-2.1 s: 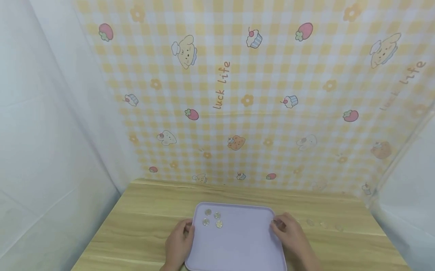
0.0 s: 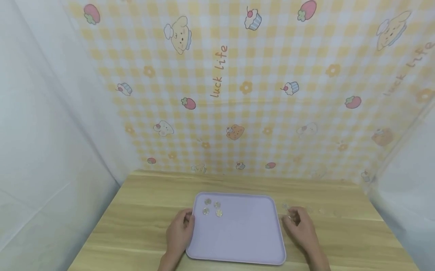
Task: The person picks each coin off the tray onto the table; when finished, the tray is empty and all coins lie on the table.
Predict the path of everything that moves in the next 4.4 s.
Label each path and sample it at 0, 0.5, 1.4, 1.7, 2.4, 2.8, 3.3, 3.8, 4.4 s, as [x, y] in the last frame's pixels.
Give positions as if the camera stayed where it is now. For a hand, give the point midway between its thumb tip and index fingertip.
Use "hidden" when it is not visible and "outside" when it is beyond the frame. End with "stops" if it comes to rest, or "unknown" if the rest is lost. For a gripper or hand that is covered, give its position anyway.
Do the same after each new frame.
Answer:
right hand: [285, 215] [287, 211] [263, 212] [245, 213] [219, 213] [213, 215] [215, 217] stops

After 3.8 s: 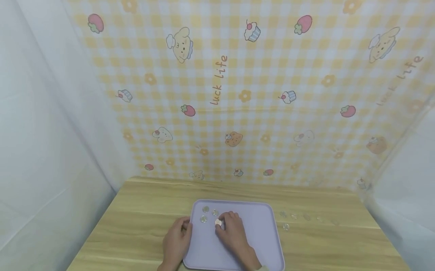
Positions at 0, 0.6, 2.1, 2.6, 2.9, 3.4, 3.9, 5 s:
shiny pale gold coin: [218, 222] [218, 223] [229, 219] [253, 216] [278, 219] [301, 226] [297, 229] [296, 229]
right hand: [215, 225] [213, 225] [222, 222] [249, 219] [274, 219] [298, 226] [294, 230] [294, 230]

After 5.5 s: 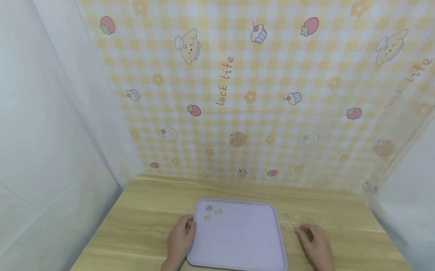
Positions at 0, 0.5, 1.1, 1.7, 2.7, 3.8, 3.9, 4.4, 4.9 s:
right hand: [297, 231] [297, 231] [300, 229] [289, 226] [247, 224] [215, 221] [215, 222] [214, 225] [215, 226]

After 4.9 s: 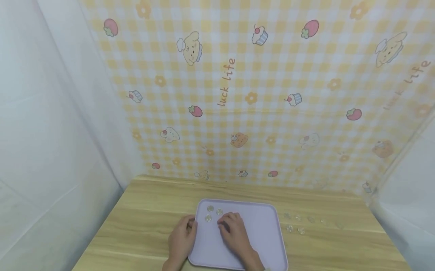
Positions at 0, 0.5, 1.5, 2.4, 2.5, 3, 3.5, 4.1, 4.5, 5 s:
silver coin: [219, 212] [219, 212] [221, 213] [222, 220] [222, 221] stops

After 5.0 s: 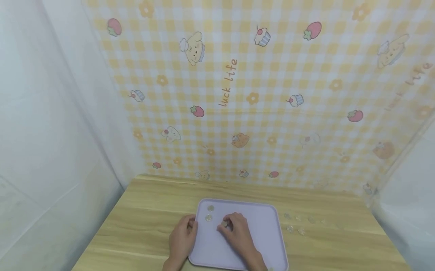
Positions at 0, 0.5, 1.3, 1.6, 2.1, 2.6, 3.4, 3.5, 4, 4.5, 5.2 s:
silver coin: [224, 224] [240, 214] [275, 216] [290, 220] [304, 225] [313, 230] stops
right hand: [218, 226] [234, 216] [270, 217] [287, 221] [302, 226] [313, 232] [313, 232] [313, 232] [312, 232] [312, 232] [315, 228]

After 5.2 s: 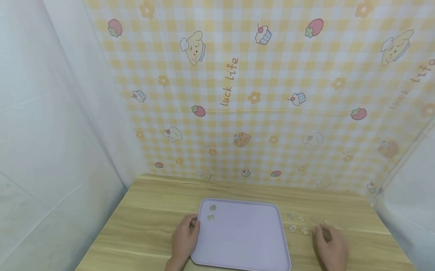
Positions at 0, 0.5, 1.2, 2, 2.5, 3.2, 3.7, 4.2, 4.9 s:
right hand: [318, 228] [309, 224] [290, 221] [262, 217] [236, 214] [215, 210] [211, 211] [212, 213] [209, 210]

